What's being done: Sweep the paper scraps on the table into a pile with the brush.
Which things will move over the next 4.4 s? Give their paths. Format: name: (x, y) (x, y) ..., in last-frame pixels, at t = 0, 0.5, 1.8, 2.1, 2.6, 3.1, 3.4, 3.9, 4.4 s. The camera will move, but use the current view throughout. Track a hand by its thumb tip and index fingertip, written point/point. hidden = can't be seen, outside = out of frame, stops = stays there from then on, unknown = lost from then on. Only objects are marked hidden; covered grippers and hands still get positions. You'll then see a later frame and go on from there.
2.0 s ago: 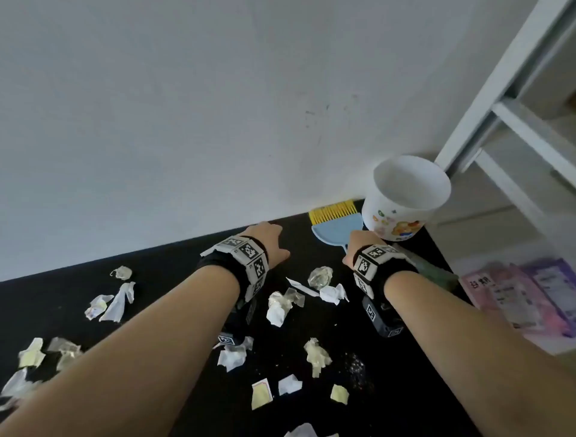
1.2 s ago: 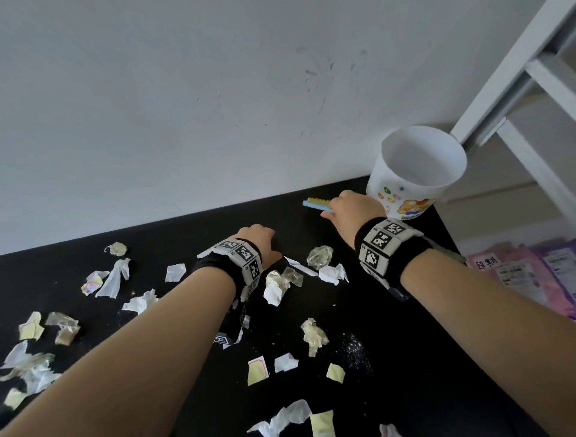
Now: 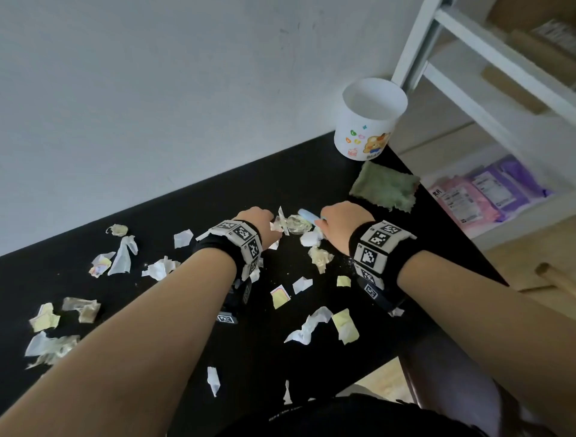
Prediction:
small blue brush with yellow bristles: (311, 217) (303, 225) (219, 194) (184, 233) (137, 227) (132, 243) (100, 256) (73, 301) (29, 303)
white and yellow paper scraps: (297, 257) (294, 263) (251, 275) (217, 288) (157, 312) (143, 318) (129, 319) (119, 338) (113, 340)
left hand: (279, 229)/(269, 218) (279, 250)/(273, 230) (191, 241)/(192, 236) (149, 250)/(145, 244) (129, 250)/(130, 225) (119, 276)/(114, 259) (104, 287)/(113, 272) (72, 322)/(71, 307) (38, 355)/(37, 338)
right hand: (319, 214)/(326, 215) (309, 215)/(316, 222) (222, 193)/(227, 192) (181, 222)/(191, 224) (136, 230)/(150, 227) (134, 245)/(146, 242) (104, 250)/(113, 246) (67, 292)/(83, 288) (30, 311)/(42, 304)

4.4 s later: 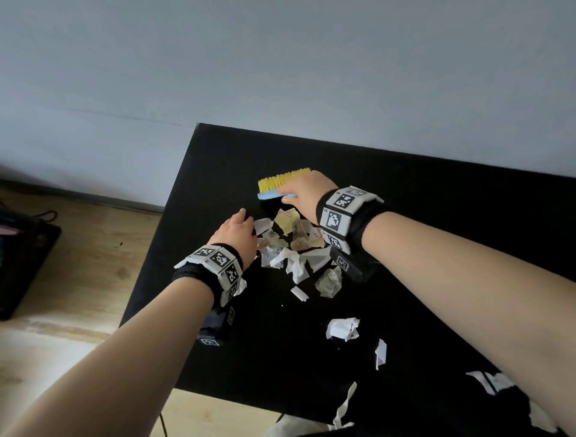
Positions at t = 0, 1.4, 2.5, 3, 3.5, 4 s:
small blue brush with yellow bristles: (281, 187) (314, 249) (457, 216) (526, 238) (563, 271) outside
white and yellow paper scraps: (295, 252) (334, 296) (383, 293) (438, 291) (448, 293) (447, 299)
left hand: (254, 229)/(250, 213) (282, 288)/(259, 257) (367, 263)/(361, 231) (429, 263)/(426, 238) (465, 284)/(469, 260) (500, 315)/(508, 282)
right hand: (284, 195)/(282, 192) (335, 241)/(320, 242) (481, 233)/(466, 213) (550, 263)/(536, 239) outside/(569, 276) outside

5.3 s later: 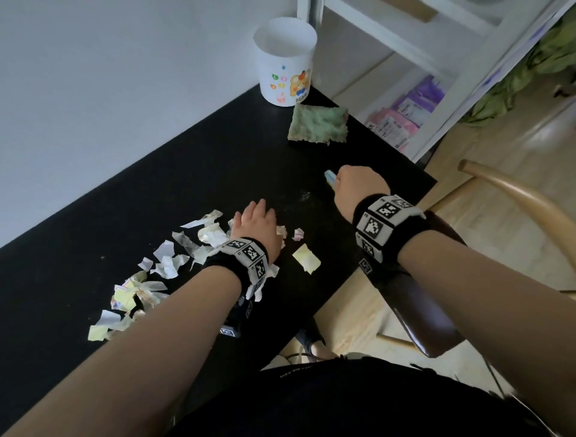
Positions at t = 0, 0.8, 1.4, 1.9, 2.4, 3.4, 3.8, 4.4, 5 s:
small blue brush with yellow bristles: (331, 178) (269, 213) (268, 266) (239, 232) (214, 203) (192, 207) (148, 202) (88, 245) (59, 288)
white and yellow paper scraps: (198, 261) (187, 269) (177, 269) (173, 271) (194, 267) (172, 279) (166, 289) (161, 305) (148, 333)
left hand: (280, 232)/(271, 204) (269, 251)/(259, 219) (251, 261)/(242, 223) (230, 267)/(214, 223) (213, 272)/(185, 233) (190, 296)/(140, 269) (156, 295)/(106, 274) (129, 312)/(85, 298) (72, 344)/(59, 335)
right hand: (336, 183)/(341, 180) (275, 216)/(279, 213) (255, 224)/(261, 226) (240, 227)/(245, 221) (228, 222)/(230, 213) (205, 221)/(206, 210) (157, 207)/(161, 198) (101, 246)/(101, 237) (72, 292)/(72, 283)

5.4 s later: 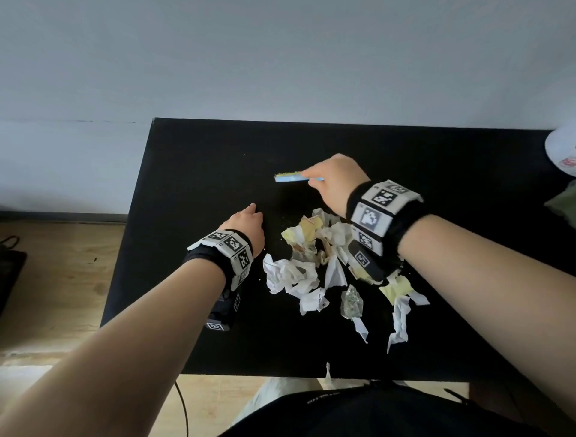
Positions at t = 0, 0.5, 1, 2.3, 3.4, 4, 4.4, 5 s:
small blue brush with yellow bristles: (292, 178) (355, 194) (424, 226) (416, 365) (351, 339) (266, 290) (206, 275) (292, 230)
white and yellow paper scraps: (328, 261) (346, 266) (355, 280) (337, 283) (310, 285) (316, 276) (319, 274) (305, 284)
left hand: (256, 227)/(259, 215) (304, 242)/(295, 222) (333, 274)/(312, 246) (320, 319)/(318, 265) (265, 310)/(258, 261) (209, 318)/(200, 276) (189, 334)/(168, 271) (239, 298)/(219, 239)
right hand: (310, 175)/(301, 169) (370, 197)/(366, 193) (433, 236)/(432, 227) (421, 312)/(423, 317) (364, 275)/(366, 295) (289, 262)/(291, 274) (228, 249)/(228, 259) (320, 208)/(312, 219)

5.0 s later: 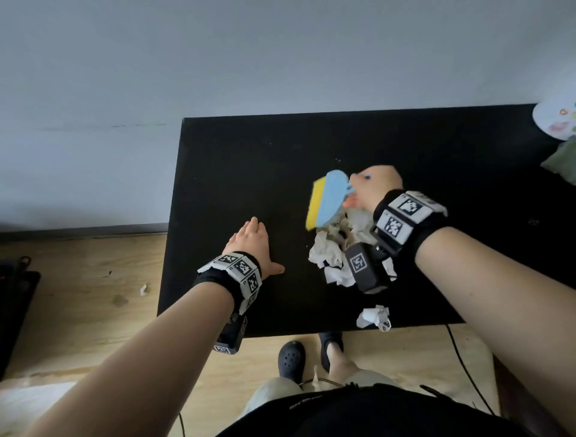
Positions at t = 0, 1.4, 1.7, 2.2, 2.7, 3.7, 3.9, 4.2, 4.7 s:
small blue brush with yellow bristles: (328, 198) (429, 180) (405, 201) (429, 233) (448, 241) (499, 265) (570, 234) (564, 209) outside
white and yellow paper scraps: (347, 243) (367, 231) (365, 237) (360, 236) (359, 233) (357, 231) (366, 234) stops
left hand: (286, 265)/(260, 216) (360, 232)/(336, 199) (364, 262)/(348, 212) (377, 328)/(404, 313) (343, 292)/(373, 279) (407, 277)/(420, 235) (444, 254)/(456, 214) (497, 219)/(499, 183) outside
right hand: (353, 175)/(346, 186) (439, 182)/(437, 182) (412, 206)/(416, 209) (439, 240)/(440, 242) (446, 255)/(454, 257) (521, 248)/(517, 257) outside (570, 215)/(564, 225) outside

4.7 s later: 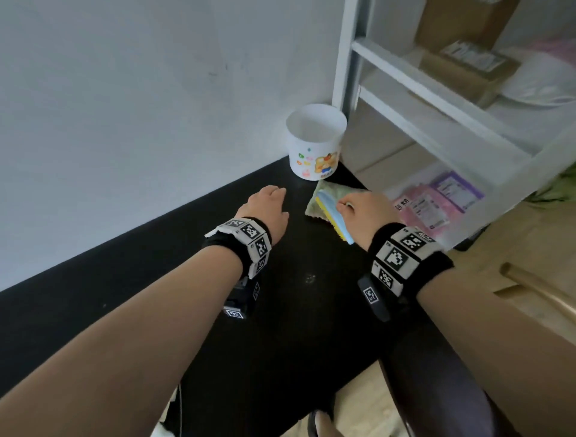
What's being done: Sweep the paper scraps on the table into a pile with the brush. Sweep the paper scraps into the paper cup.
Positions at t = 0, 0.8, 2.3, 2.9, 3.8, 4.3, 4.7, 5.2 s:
small blue brush with yellow bristles: (334, 215) (357, 191) (219, 323) (138, 326) (123, 324) (124, 389) outside outside
white cup with cartoon bear print: (316, 142) (314, 146) (124, 290) (12, 348) outside outside outside outside
left hand: (285, 211)/(282, 185) (313, 154)/(304, 158) (106, 326)/(80, 325) outside outside outside outside outside
right hand: (341, 200)/(342, 209) (366, 179)/(362, 182) (217, 331)/(234, 331) (146, 329)/(161, 326) (127, 331)/(145, 327) (124, 402)/(155, 393) outside/(154, 434) outside

